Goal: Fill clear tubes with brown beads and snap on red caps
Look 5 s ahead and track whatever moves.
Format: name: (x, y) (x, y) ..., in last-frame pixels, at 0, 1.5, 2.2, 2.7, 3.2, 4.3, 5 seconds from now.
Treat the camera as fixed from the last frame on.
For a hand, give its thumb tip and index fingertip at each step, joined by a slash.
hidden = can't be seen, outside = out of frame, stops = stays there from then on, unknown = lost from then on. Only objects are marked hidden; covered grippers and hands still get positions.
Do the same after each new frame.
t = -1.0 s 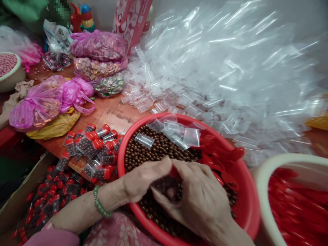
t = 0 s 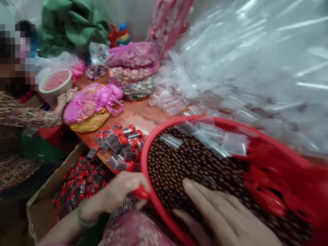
clear plastic tube: (209, 183) (219, 179) (208, 171) (205, 175) (214, 172) (216, 164) (203, 169)
red plastic cap: hidden hidden hidden hidden (278, 191) (285, 177) (221, 186)
left hand: (142, 177)/(143, 200) (200, 185)/(212, 187) (198, 183)/(207, 186) (200, 190)/(204, 191) (216, 193)/(221, 191) (234, 190)/(226, 174) (229, 188)/(207, 178)

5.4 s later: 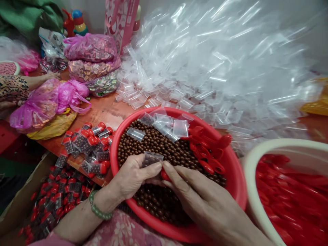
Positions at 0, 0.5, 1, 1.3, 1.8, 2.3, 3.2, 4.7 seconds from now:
clear plastic tube: (152, 160) (151, 163) (158, 170) (159, 173) (157, 174) (158, 177) (166, 185) hidden
red plastic cap: (165, 175) (163, 172) (183, 160) (171, 162) (163, 165) (164, 171) (169, 178) hidden
left hand: (169, 167)/(165, 167) (170, 168)/(165, 169) (178, 178)/(173, 173) (171, 182)/(174, 177) (169, 184)/(168, 183) (169, 189)/(170, 189) (171, 196)/(165, 198) (116, 211)/(122, 214)
right hand: (179, 187)/(161, 167) (165, 177)/(160, 178) (182, 163)/(184, 155) (171, 165)/(171, 159) (165, 169)/(164, 167) (158, 187)/(159, 167) (171, 185)/(169, 181) (133, 219)/(120, 198)

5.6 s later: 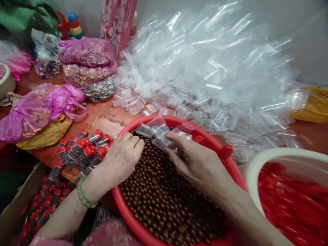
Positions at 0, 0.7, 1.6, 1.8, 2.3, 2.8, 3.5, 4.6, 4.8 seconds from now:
clear plastic tube: hidden (144, 151) (163, 177) (160, 177) (153, 173) (151, 172) (153, 168) (163, 172) (166, 177)
red plastic cap: hidden hidden hidden hidden hidden hidden hidden (194, 169) (188, 173)
clear plastic tube: (165, 140) (175, 153) (193, 167) (185, 170) (167, 167) hidden hidden hidden hidden
left hand: (135, 150)/(141, 148) (137, 152)/(137, 152) (162, 186)/(169, 174) (159, 186)/(166, 172) (155, 185)/(158, 169) (153, 182)/(155, 168) (151, 176)/(154, 163) (177, 188)/(166, 170) (187, 193)/(171, 175)
right hand: (168, 148)/(164, 138) (182, 161)/(174, 153) (197, 172)/(185, 166) (184, 169)/(178, 170) (164, 170)/(157, 164) (161, 175)/(153, 172) (157, 168)/(151, 172) (212, 166)/(205, 158) (201, 176)/(199, 168)

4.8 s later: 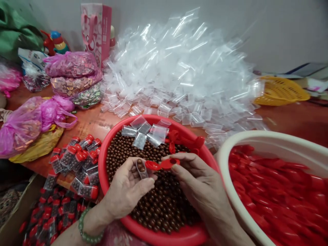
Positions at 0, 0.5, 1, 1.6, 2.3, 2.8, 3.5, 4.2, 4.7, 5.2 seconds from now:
clear plastic tube: (141, 169) (144, 176) (143, 173) (145, 175) (149, 172) (144, 166) (143, 171) (142, 176) (148, 184) (59, 206)
red plastic cap: (162, 164) (158, 174) (176, 167) (175, 159) (170, 157) (163, 164) (151, 158) (146, 162) (150, 169) (62, 194)
left hand: (159, 180)/(149, 168) (158, 190)/(156, 172) (157, 191)/(153, 171) (158, 183)/(150, 170) (154, 180)/(155, 172) (148, 173)/(149, 168) (154, 181)/(151, 172) (137, 160)/(154, 175) (145, 158)/(165, 178) (64, 197)/(66, 193)
right hand: (171, 164)/(170, 158) (163, 180)/(146, 168) (168, 167)/(171, 163) (172, 158)/(174, 154) (168, 159)/(171, 151) (162, 172)/(165, 162) (149, 161)/(152, 153) (138, 179)/(142, 154) (137, 183)/(139, 160) (149, 175)/(143, 158)

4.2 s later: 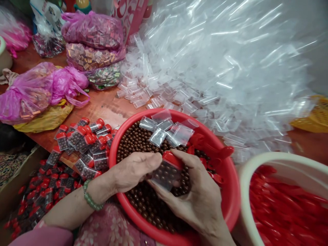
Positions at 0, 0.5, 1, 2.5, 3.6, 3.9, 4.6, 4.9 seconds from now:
clear plastic tube: (165, 174) (172, 184) (63, 183) hidden hidden hidden hidden hidden
red plastic cap: (173, 160) (177, 169) (67, 172) hidden hidden hidden hidden hidden
red plastic cap: hidden hidden hidden (220, 175) (205, 170) (218, 177) (181, 176) (171, 177)
left hand: (168, 157)/(179, 176) (178, 156)/(191, 182) (70, 176)/(71, 171) (138, 172)/(139, 151) (165, 175)/(172, 170) (171, 179)/(173, 173) (176, 184)/(174, 173) (171, 181)/(167, 179)
right hand: (154, 174)/(169, 150) (153, 179)/(167, 157) (163, 173)/(160, 153) (164, 168)/(158, 162) (202, 173)/(197, 165) (217, 175)/(209, 164) (183, 177)/(179, 161) (168, 182)/(161, 160)

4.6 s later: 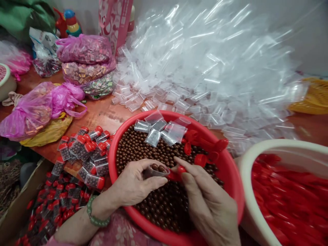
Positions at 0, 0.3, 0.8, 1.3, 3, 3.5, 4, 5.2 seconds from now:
clear plastic tube: (156, 170) (154, 171) (159, 177) (156, 176) (167, 189) (136, 211) hidden hidden
red plastic cap: (175, 174) (166, 176) (196, 173) (183, 169) (163, 175) (142, 198) hidden hidden
clear plastic tube: (153, 137) (153, 137) (153, 137) (153, 137) (153, 137) (153, 137) (151, 141) (153, 169)
left hand: (171, 182)/(170, 172) (167, 180)/(164, 178) (169, 186)/(165, 190) (163, 186)/(165, 188) (173, 175)/(175, 205) (126, 188)/(133, 214) (66, 203)/(68, 197) (159, 176)/(164, 165)
right hand: (179, 175)/(172, 159) (166, 181)/(155, 161) (191, 175)/(190, 162) (181, 174)/(180, 160) (157, 193)/(163, 171) (156, 194)/(145, 176) (155, 142)/(149, 143) (155, 180)/(145, 169)

